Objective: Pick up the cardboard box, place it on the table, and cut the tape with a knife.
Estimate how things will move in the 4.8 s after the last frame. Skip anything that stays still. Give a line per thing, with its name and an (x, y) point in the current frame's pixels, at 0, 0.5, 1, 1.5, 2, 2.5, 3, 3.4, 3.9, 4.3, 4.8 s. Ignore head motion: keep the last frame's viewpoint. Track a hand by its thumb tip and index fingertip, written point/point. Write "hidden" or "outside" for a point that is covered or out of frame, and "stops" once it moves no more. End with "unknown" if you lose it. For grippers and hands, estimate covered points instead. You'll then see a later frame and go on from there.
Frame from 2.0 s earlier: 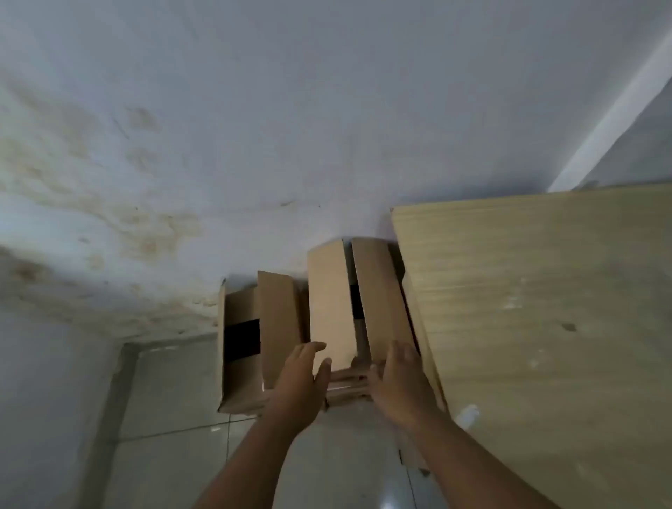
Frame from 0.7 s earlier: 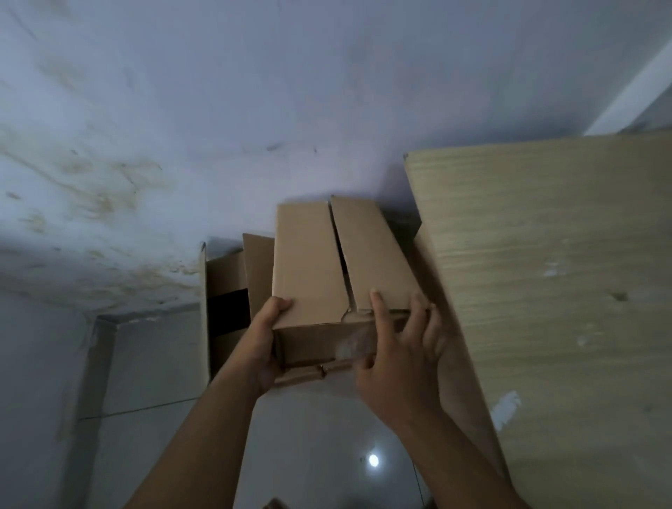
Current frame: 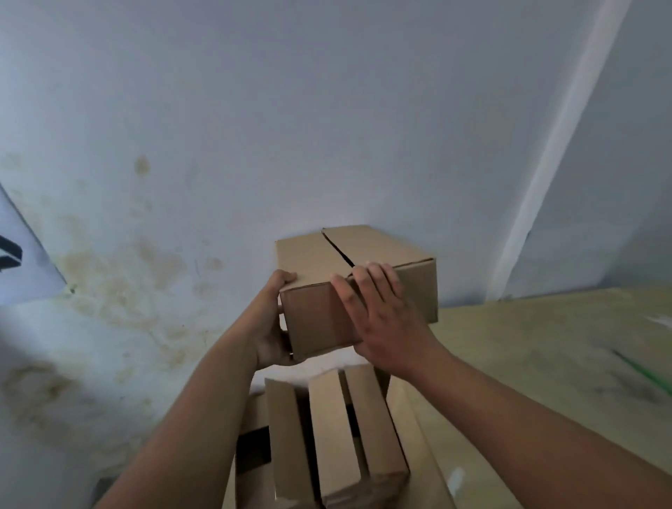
brown cardboard box marked PICO: (355, 285) (494, 253) (550, 329) (537, 359) (540, 351) (545, 349) (542, 348) (517, 364) (516, 372) (517, 375) (516, 379)
green utility knife: (645, 374) (645, 374) (645, 374) (645, 374) (645, 374) (637, 367) (555, 312) (534, 323) (509, 315) (494, 312) (506, 326)
left hand: (299, 278)/(306, 307) (435, 256)/(435, 277) (544, 338)/(506, 325) (527, 379)/(490, 356) (574, 374)/(534, 350) (573, 371)/(534, 347) (573, 363)/(535, 346) (491, 310)/(474, 298) (479, 309)/(470, 303) (476, 307)/(468, 305) (473, 308)/(465, 304)
right hand: (362, 335)/(341, 274) (505, 264)/(577, 240) (596, 339)/(577, 370) (570, 393)/(551, 406) (661, 379)/(655, 379) (652, 375)/(649, 372) (559, 321)/(557, 323) (537, 327)/(529, 330) (517, 319)/(506, 303) (498, 313)/(490, 296) (513, 331)/(504, 311)

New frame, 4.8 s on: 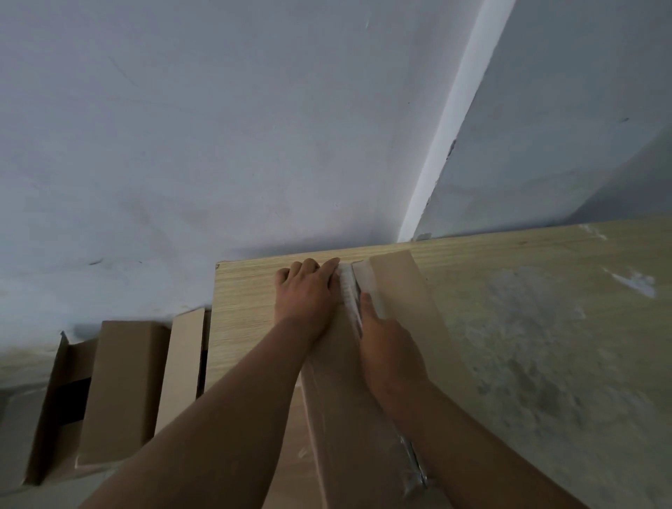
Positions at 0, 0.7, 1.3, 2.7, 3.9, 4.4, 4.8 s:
brown cardboard box marked PICO: (368, 373) (386, 372) (387, 360) (399, 354) (400, 348) stops
green utility knife: (361, 309) hidden hidden (446, 455) (449, 447) (456, 451) (502, 432)
left hand: (332, 269)/(333, 257) (383, 446)/(362, 374) (397, 464)/(360, 358) (376, 442)/(410, 358) (384, 425)/(400, 364) (386, 428)/(401, 368) (388, 410)/(402, 357)
right hand: (365, 321)/(368, 282) (385, 369)/(382, 324) (408, 379)/(400, 365) (460, 471)/(436, 441) (461, 453)/(465, 482) (471, 459)/(476, 485) (512, 447)/(508, 470)

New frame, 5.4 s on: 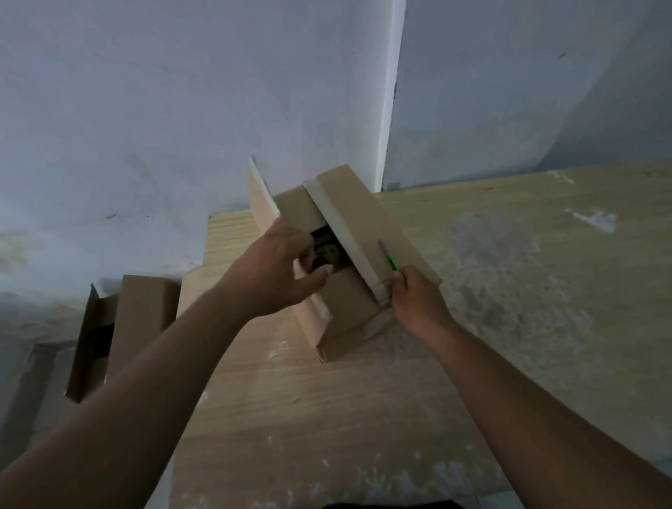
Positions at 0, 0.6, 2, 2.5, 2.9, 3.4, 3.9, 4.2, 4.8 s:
brown cardboard box marked PICO: (341, 260) (319, 264) (338, 276) (305, 287) (307, 279) (302, 261) (326, 264) (329, 261) (331, 257)
green utility knife: (392, 263) (391, 270) (477, 285) (395, 298) (445, 246) (412, 271) (423, 295) (427, 299) (424, 327)
left hand: (330, 268)/(303, 269) (326, 292)/(305, 248) (370, 285)/(375, 263) (345, 244)/(337, 255) (385, 293)/(368, 246) (335, 322)/(359, 270) (330, 326)/(370, 274) (330, 329)/(374, 275) (330, 313)/(369, 260)
right hand: (397, 269)/(396, 287) (396, 278)/(394, 296) (471, 291)/(476, 305) (356, 300)/(381, 313) (443, 257)/(433, 265) (419, 272)/(426, 293) (423, 296)/(443, 310) (428, 301)/(451, 314) (424, 327)/(448, 342)

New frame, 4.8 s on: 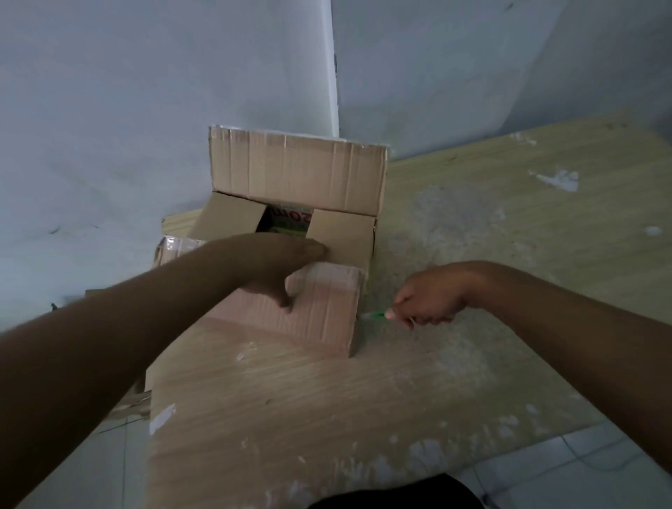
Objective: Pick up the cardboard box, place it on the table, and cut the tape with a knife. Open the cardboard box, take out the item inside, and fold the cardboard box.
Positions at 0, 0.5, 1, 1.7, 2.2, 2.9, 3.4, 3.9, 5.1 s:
brown cardboard box marked PICO: (284, 252) (280, 250) (260, 277) (260, 273) (279, 288) (296, 297) (302, 294) (359, 231) (318, 261)
green utility knife: (384, 314) (446, 296) (460, 321) stops
left hand: (288, 310)/(326, 249) (286, 322)/(301, 275) (287, 417)/(281, 354) (245, 312)/(234, 270) (226, 212)/(193, 174) (266, 259)/(235, 228) (379, 336)/(378, 305) (353, 328)/(338, 314) (248, 213)/(249, 167)
right hand: (387, 313)/(412, 325) (454, 307)/(456, 318) (334, 285)/(316, 241) (396, 309)/(381, 300) (365, 376)/(356, 378) (382, 443)/(340, 348) (388, 243)/(392, 258) (423, 233)/(433, 275) (400, 194)/(410, 218)

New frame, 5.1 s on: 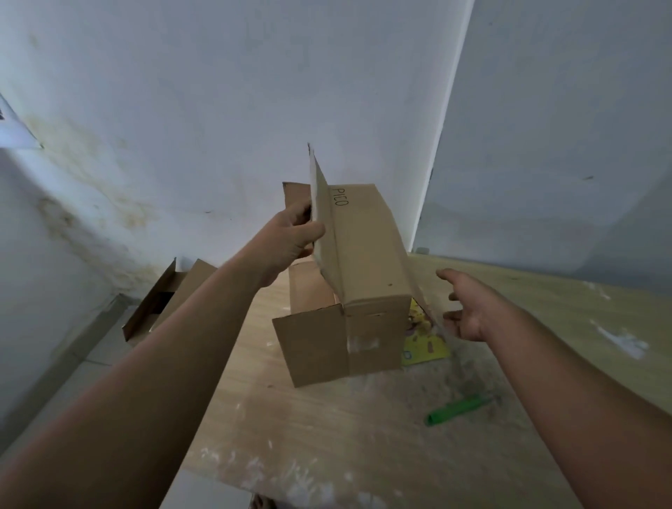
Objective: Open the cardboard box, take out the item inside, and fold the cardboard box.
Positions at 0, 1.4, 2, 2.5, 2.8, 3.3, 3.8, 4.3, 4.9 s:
brown cardboard box marked PICO: (352, 278) (331, 274) (300, 286) (297, 328) (294, 330) (297, 332) (295, 329) (299, 329) (302, 332)
left hand: (325, 231)/(338, 207) (338, 219)/(308, 186) (257, 270)/(241, 251) (288, 352)/(292, 315) (287, 353)/(290, 316) (268, 336)/(270, 307) (267, 372)/(265, 332) (273, 330)/(276, 308) (286, 303)/(284, 278)
right hand: (435, 270)/(439, 294) (332, 302)/(357, 277) (330, 284)/(347, 300) (343, 346)/(350, 351) (333, 333)/(352, 312) (333, 350)/(359, 334) (293, 357)/(317, 335) (307, 306)/(319, 286) (341, 252)/(362, 245)

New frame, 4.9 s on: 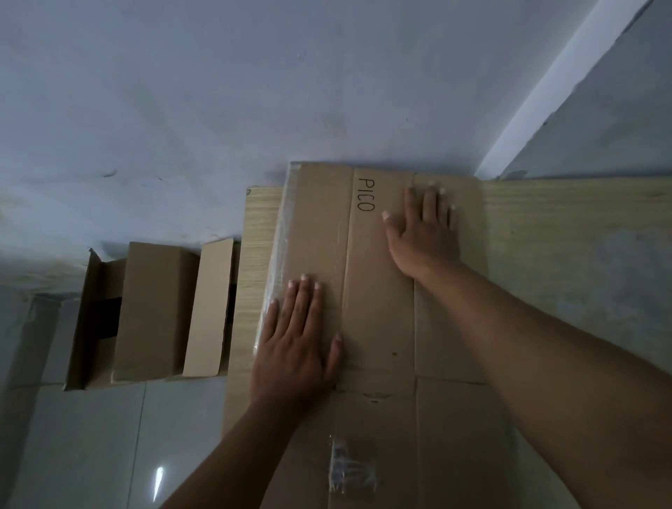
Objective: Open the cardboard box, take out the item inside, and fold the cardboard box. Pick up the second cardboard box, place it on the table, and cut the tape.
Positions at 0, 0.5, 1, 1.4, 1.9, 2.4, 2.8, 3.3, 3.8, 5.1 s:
brown cardboard box marked PICO: (378, 373) (371, 362) (376, 364) (376, 388) (382, 416) (392, 441) (449, 495) outside outside outside
left hand: (337, 334)/(314, 286) (337, 334)/(314, 285) (346, 332)/(315, 280) (345, 331)/(314, 278) (305, 434)/(270, 378) (294, 424)/(232, 383) (273, 374)/(291, 409) outside outside (595, 415)/(567, 389)
right hand: (390, 209)/(415, 185) (314, 215)/(331, 178) (328, 202)/(342, 173) (373, 319)/(390, 280) (425, 370)/(431, 330) (473, 384)/(521, 367) (542, 378)/(545, 383) outside outside outside

